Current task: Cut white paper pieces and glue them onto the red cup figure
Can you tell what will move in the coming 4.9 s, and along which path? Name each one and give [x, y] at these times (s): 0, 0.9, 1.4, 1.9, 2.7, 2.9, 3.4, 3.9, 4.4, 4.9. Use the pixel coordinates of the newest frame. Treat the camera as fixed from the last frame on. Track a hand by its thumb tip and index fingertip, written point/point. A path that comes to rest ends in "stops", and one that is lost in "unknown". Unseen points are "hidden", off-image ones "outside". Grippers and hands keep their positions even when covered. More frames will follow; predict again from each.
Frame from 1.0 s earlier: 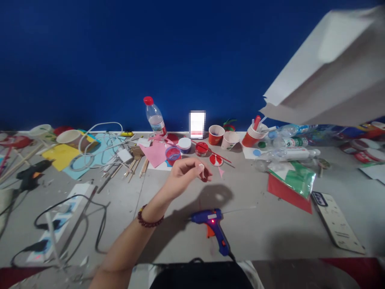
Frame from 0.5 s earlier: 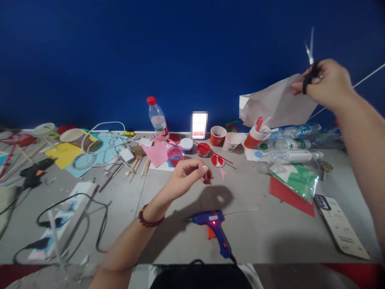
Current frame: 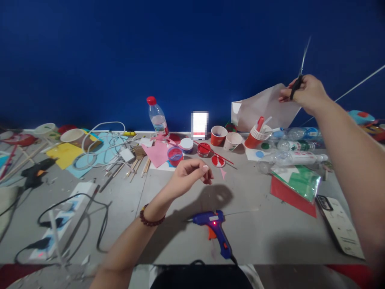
large white paper sheet: [266, 109] [273, 115] [276, 118] stops
black-handled scissors: [300, 74] [310, 93] [341, 98] [245, 139] [225, 153] [232, 148] [234, 149] [239, 152] [236, 155] [243, 151]
small white paper piece: [206, 169] [207, 169] [206, 167] [204, 165] [208, 167] [204, 163] [209, 163] [205, 160] [201, 160] [198, 156]
left hand: [212, 167]/[206, 181] [213, 168]/[207, 182] [210, 167]/[205, 180] [207, 166]/[206, 175] [208, 167]/[205, 174] [207, 163]/[204, 170] [208, 165]/[207, 170] [205, 162]/[206, 164] [201, 160]/[202, 163] [197, 157]/[197, 160]
right hand: [300, 80]/[288, 93] [291, 105]/[297, 102] [306, 109]/[315, 104] [223, 161]/[232, 154] [207, 168]/[216, 162] [215, 165]/[219, 158] [219, 168]/[222, 159] [216, 166]/[224, 161] [211, 170]/[220, 164] [219, 167]/[224, 163]

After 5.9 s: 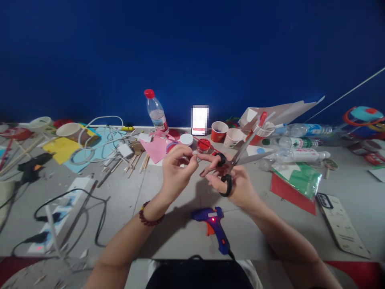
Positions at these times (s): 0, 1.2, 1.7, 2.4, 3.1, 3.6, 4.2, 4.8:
black-handled scissors: [233, 162] [238, 149] [240, 144] [237, 145] [229, 150] [228, 152] [222, 152] [204, 163]
small white paper piece: [196, 156] [213, 164] [216, 160] [211, 158] [203, 157] [207, 161] [206, 160] [198, 156]
left hand: [195, 156]/[195, 159] [209, 169]/[210, 172] [204, 167]/[201, 174] [210, 161]/[210, 163] [204, 158]/[202, 160] [205, 161]/[205, 165] [204, 161]/[202, 170] [196, 155]/[196, 164]
right hand: [206, 176]/[213, 172] [215, 161]/[225, 159] [217, 158]/[225, 155] [216, 157]/[224, 154] [210, 162]/[216, 160] [208, 163]/[212, 161] [207, 164]/[211, 166] [203, 181]/[205, 184]

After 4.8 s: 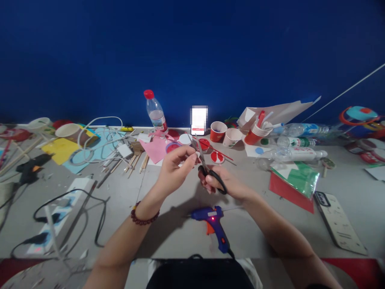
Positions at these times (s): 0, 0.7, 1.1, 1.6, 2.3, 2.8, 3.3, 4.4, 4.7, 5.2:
black-handled scissors: [203, 162] [203, 163] [202, 163] [201, 163] [203, 162] [211, 157] [207, 162] [202, 164] [200, 164] [204, 156]
small white paper piece: [198, 155] [198, 156] [197, 155] [196, 156] [195, 151] [196, 145] [200, 151] [196, 156] [195, 156] [171, 139]
left hand: [196, 154]/[196, 163] [196, 156]/[196, 164] [195, 155]/[196, 163] [196, 155]/[196, 164] [193, 150]/[195, 161] [193, 136]/[194, 148] [202, 154]/[199, 159] [198, 156]/[191, 166] [197, 156]/[190, 166] [169, 138]/[172, 145]
right hand: [203, 180]/[204, 183] [200, 177]/[205, 182] [199, 177]/[205, 182] [199, 177]/[205, 184] [200, 174]/[209, 182] [212, 169]/[216, 180] [202, 177]/[206, 181] [198, 178]/[209, 184] [195, 179]/[207, 185] [206, 150]/[207, 166]

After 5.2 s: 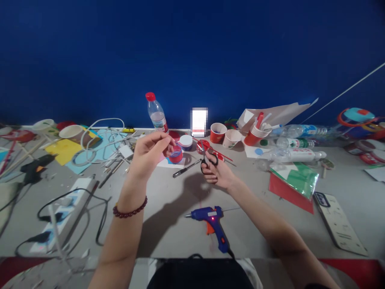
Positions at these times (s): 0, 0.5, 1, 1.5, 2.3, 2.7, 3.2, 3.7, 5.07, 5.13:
small white paper piece: [171, 140] [190, 148] [201, 150] [200, 154] [195, 153] [198, 153] [195, 154] [199, 150] stops
left hand: [169, 139]/[173, 146] [189, 148]/[187, 158] [201, 152]/[199, 158] [200, 155]/[195, 164] [197, 153]/[190, 162] [201, 154]/[194, 162] [196, 156]/[189, 163] [199, 151]/[194, 161] stops
right hand: [206, 151]/[207, 167] [204, 164]/[205, 177] [199, 172]/[204, 178] [200, 174]/[205, 181] [197, 172]/[205, 181] [201, 170]/[204, 179] [195, 174]/[207, 182] [198, 169]/[207, 178] stops

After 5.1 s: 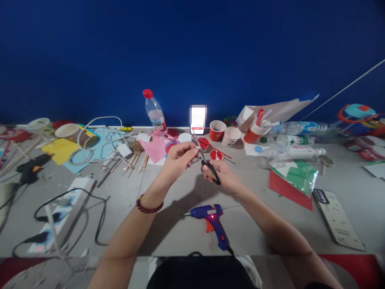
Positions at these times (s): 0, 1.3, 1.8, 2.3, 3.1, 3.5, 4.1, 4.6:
black-handled scissors: [203, 157] [209, 150] [210, 150] [217, 149] [214, 150] [216, 149] [226, 146] [225, 147]
small white paper piece: [198, 148] hidden hidden hidden [204, 165] [206, 160] [210, 156] [210, 156]
right hand: [198, 167]/[207, 176] [205, 159]/[213, 168] [205, 160]/[215, 168] [205, 166]/[209, 165] [203, 168]/[207, 165] [205, 164]/[209, 163] [211, 157]/[213, 158] [209, 159]/[213, 160]

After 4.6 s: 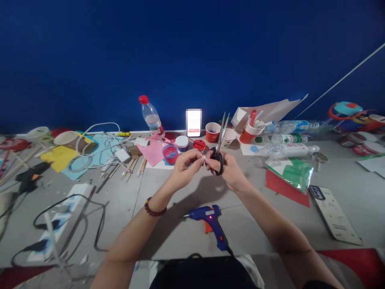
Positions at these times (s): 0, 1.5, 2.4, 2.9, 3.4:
black-handled scissors: [218, 148] [201, 162] [203, 164] stops
small white paper piece: [204, 157] [194, 156] stops
left hand: [205, 158]/[202, 167] [195, 156]/[189, 166] stops
right hand: [203, 160]/[208, 161] [198, 178]/[206, 180] [202, 177]/[208, 181] stops

